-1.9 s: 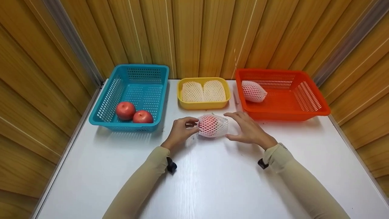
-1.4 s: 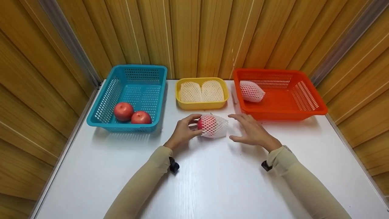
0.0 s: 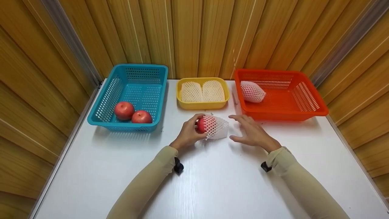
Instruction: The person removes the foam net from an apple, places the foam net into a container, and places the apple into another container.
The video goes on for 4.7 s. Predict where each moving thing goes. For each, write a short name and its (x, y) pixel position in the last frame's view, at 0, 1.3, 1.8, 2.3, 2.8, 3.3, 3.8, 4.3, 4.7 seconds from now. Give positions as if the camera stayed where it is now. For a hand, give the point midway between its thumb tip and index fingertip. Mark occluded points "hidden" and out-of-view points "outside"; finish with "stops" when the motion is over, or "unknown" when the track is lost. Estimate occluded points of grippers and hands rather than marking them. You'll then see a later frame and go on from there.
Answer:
red apple: (206, 125) (201, 127) (198, 128) (195, 130) (192, 132) stops
white foam net: (216, 127) (214, 128) (210, 128) (206, 128) (205, 124) (206, 119) (210, 113) (208, 105) (204, 94)
left hand: (210, 127) (206, 129) (204, 128) (200, 130) (198, 131) (193, 131) (195, 131) stops
right hand: (233, 129) (219, 128) (219, 128) (218, 125) (217, 122) (217, 116) (216, 108) (215, 105) (213, 96)

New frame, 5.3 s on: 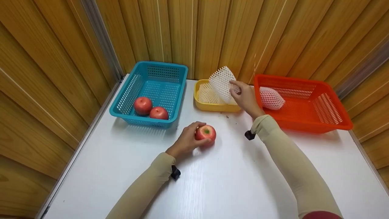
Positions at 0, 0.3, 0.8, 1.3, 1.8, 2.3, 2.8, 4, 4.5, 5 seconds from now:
red apple: (206, 134) (206, 134) (206, 134) (206, 134) (206, 134) (207, 134) (207, 134) (202, 121) (180, 101) (166, 93)
white foam net: (224, 85) (226, 84) (227, 88) (229, 89) stops
left hand: (212, 134) (212, 134) (212, 134) (212, 134) (212, 134) (212, 134) (212, 134) (209, 122) (187, 103) (172, 94)
right hand: (233, 87) (233, 87) (235, 90) (236, 94) (234, 100) (228, 98) (225, 103) (225, 104) (221, 105) (215, 108)

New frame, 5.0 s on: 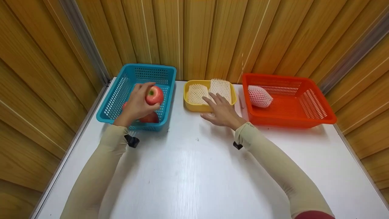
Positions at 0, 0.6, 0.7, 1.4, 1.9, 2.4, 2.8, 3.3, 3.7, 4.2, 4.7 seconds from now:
right hand: (205, 109) (196, 119) (196, 120) (199, 123) (200, 124) (202, 124) stops

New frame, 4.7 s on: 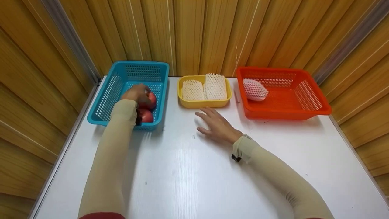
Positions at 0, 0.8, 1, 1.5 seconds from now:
left hand: (154, 100) (162, 87) (169, 84) (190, 81)
right hand: (200, 123) (204, 114) (207, 108) (220, 94)

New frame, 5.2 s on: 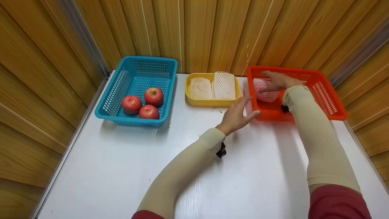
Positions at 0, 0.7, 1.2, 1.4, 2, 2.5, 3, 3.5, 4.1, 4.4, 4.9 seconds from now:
apple wrapped in white foam net: (265, 91) (265, 89) (263, 89) (263, 89) (262, 88) (263, 87) (266, 84) (268, 83) (270, 83) (270, 85) (272, 86)
left hand: (260, 106) (264, 105) (263, 105) (263, 105) (264, 105) (264, 105) (264, 105) (263, 105) (258, 103) (254, 103) (237, 101)
right hand: (262, 84) (259, 87) (260, 89) (259, 89) (260, 89) (264, 87) (266, 84) (267, 84) (271, 84) (272, 86) (274, 88)

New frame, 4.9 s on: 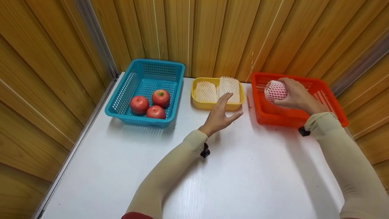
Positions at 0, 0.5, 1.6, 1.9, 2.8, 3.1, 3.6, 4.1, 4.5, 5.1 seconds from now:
apple wrapped in white foam net: (276, 92) (276, 92) (272, 98) (270, 100) (261, 108) (256, 111) (248, 115) (241, 118) (237, 121) (229, 125)
left hand: (241, 105) (229, 105) (213, 109) (210, 111) (201, 114) (200, 115) unknown
right hand: (278, 94) (278, 95) (273, 100) (271, 102) (262, 111) (257, 113) (249, 117) (242, 121) (237, 123) (229, 127)

